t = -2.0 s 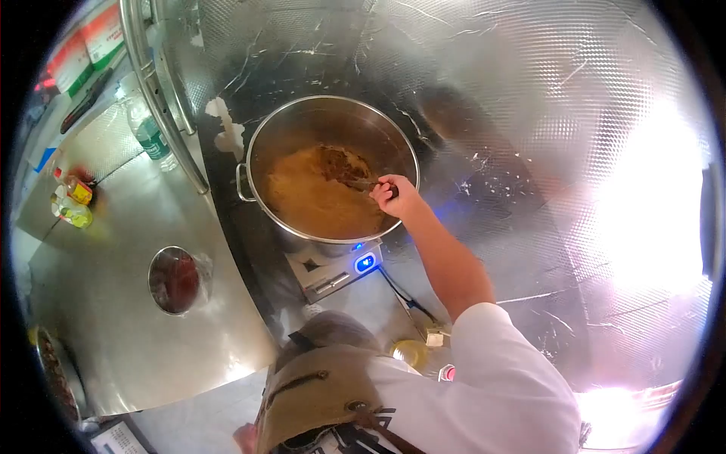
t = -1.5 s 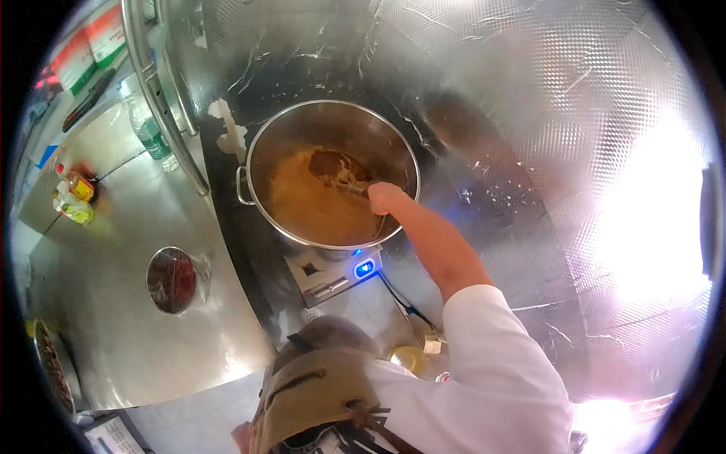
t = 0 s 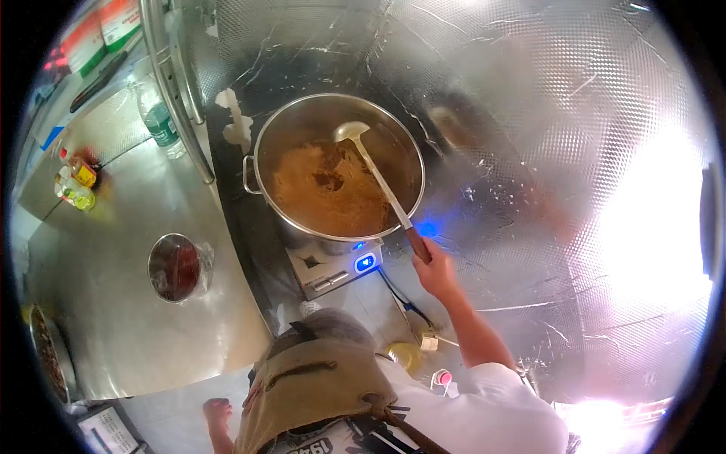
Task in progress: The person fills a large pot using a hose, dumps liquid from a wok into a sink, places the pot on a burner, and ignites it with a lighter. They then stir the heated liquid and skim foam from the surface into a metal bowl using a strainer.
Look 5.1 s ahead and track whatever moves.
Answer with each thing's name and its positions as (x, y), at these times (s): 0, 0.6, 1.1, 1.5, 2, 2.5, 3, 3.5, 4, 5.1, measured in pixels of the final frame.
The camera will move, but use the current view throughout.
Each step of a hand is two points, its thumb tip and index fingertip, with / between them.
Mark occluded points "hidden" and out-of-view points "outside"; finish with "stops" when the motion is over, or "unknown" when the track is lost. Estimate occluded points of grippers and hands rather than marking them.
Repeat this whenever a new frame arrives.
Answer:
long steel ladle with wooden handle: (383, 187) (377, 187) (378, 184) (366, 193) (357, 209) (341, 264) (149, 452) hidden hidden hidden
left hand: (226, 402)/(225, 406) (235, 413)/(233, 415) (247, 413)/(246, 417) (263, 418)/(259, 419) outside outside outside unknown
right hand: (416, 258)/(422, 240) (411, 258)/(418, 241) (416, 258)/(417, 246) (410, 267)/(415, 265) (387, 287)/(392, 288) (386, 296)/(389, 305) outside unknown

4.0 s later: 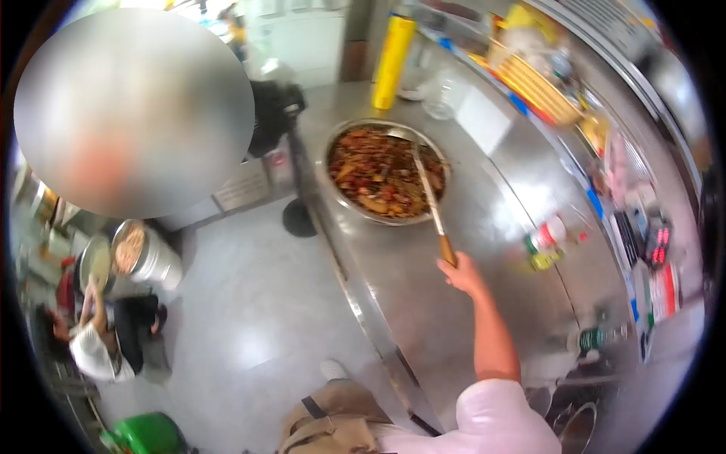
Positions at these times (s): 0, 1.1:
right hand: (443, 262)/(450, 267) (146, 426)/(144, 418)

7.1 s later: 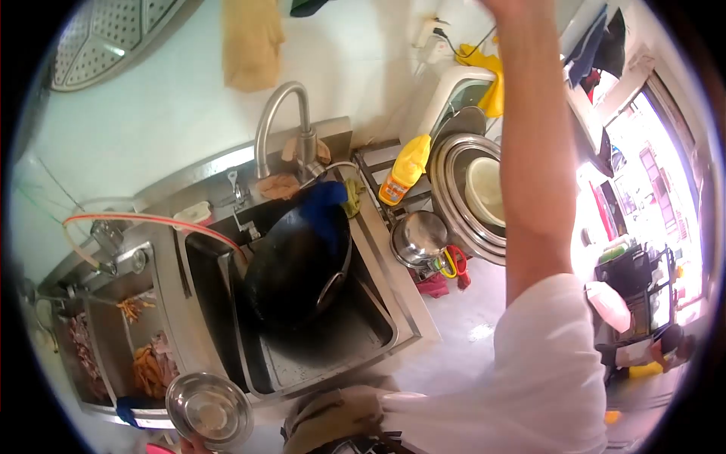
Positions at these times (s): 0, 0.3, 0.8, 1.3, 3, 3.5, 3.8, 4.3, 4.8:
shallow steel bowl: hidden (209, 417) (221, 406) (246, 386) hidden hidden hidden outside (209, 436)
small mesh strainer: hidden hidden hidden hidden outside outside (341, 59) (359, 340) (305, 444)
red-handled scissors: hidden (436, 92) (469, 294) (464, 265) hidden hidden (417, 206) stops

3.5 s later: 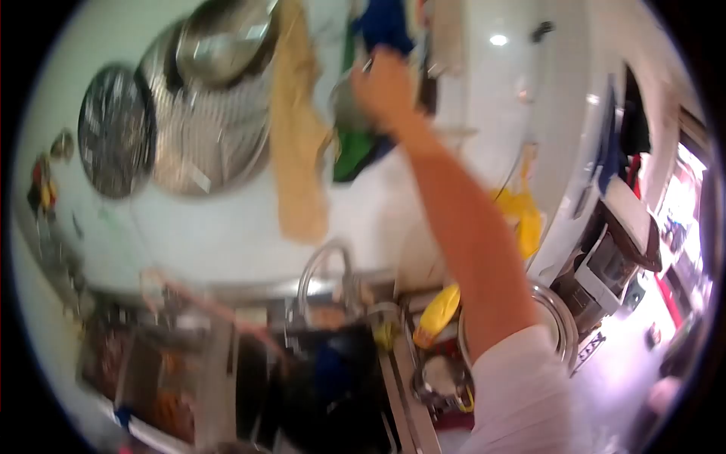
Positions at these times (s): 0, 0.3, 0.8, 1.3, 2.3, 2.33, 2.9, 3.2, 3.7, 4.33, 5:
shallow steel bowl: hidden hidden outside (190, 453) (185, 447) (185, 449) outside hidden hidden hidden hidden
small mesh strainer: (346, 168) (331, 246) (308, 417) outside outside outside outside hidden hidden hidden hidden
blue cloth: (331, 370) (331, 370) (331, 370) (331, 370) (333, 357) (338, 354) (377, 313) (377, 313) hidden hidden hidden

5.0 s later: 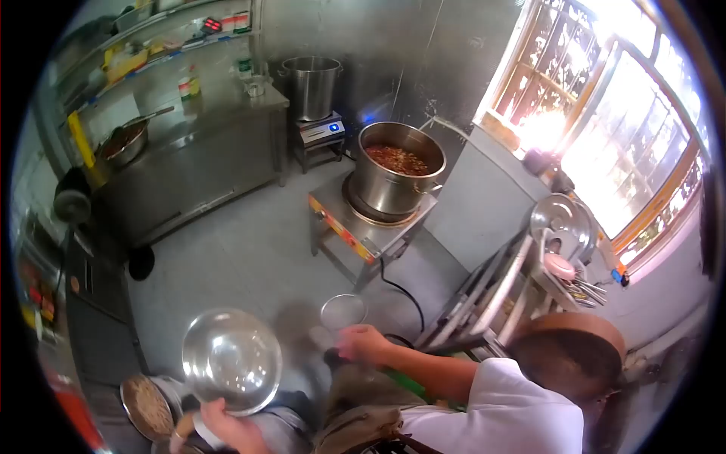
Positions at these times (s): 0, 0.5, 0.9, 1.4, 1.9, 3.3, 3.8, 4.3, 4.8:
shallow steel bowl: (231, 361) (209, 233) (250, 118) (306, 88) (327, 70) (310, 53) (284, 69) (284, 74) (290, 73)
small mesh strainer: (344, 314) (278, 143) (273, 110) (313, 80) (332, 64) (307, 51) (303, 52) (309, 63) (313, 59)
steel cup of red sauce with plastic wrap: (255, 87) (255, 87) (255, 87) (255, 87) (253, 85) (240, 84) stops
left hand: (218, 403)/(218, 400) (204, 247)/(198, 251) (233, 123)/(230, 126) (283, 81)/(283, 86) (259, 82)/(263, 86) (299, 56)/(300, 57) (279, 65)/(278, 66) (281, 70)/(280, 72) (291, 67)/(287, 69)
right hand: (346, 338)/(340, 336) (279, 169)/(286, 156) (282, 114)/(278, 120) (316, 85)/(315, 92) (336, 65)/(335, 70) (315, 52)/(313, 57) (314, 50)/(313, 53) (325, 55)/(327, 56) (324, 52)/(324, 53)

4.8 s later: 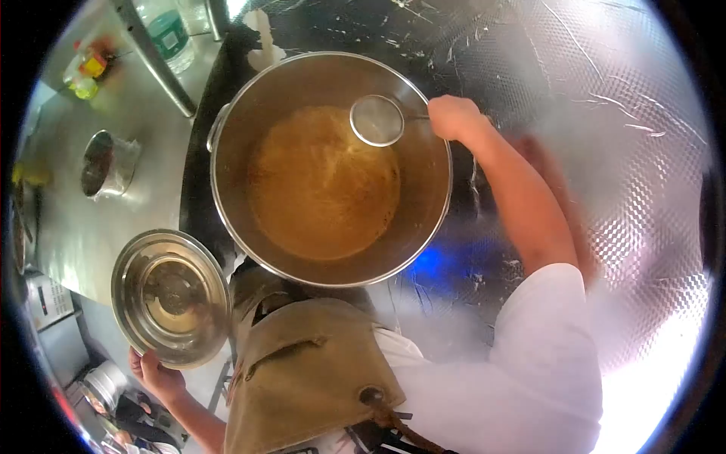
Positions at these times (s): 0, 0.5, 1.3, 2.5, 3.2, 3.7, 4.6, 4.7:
shallow steel bowl: (171, 299) (159, 262) (181, 281) (182, 284) (177, 285) (175, 288) (230, 216) (240, 204)
small mesh strainer: (379, 120) (383, 137) (379, 156) (346, 222) (301, 227) (277, 204) (293, 132) (298, 124)
left hand: (148, 352)/(142, 335) (129, 309)/(126, 295) (148, 325)/(149, 322) (153, 329)/(155, 325) (151, 332)/(153, 328) (151, 333)/(153, 327) (192, 250)/(196, 255) (205, 230)/(208, 239)
right hand: (444, 123)/(443, 121) (436, 120)/(435, 121) (420, 135)/(423, 137) (402, 194)/(403, 195) (361, 235)/(364, 234) (330, 243)/(332, 240) (313, 186)/(315, 195) (321, 181)/(324, 192)

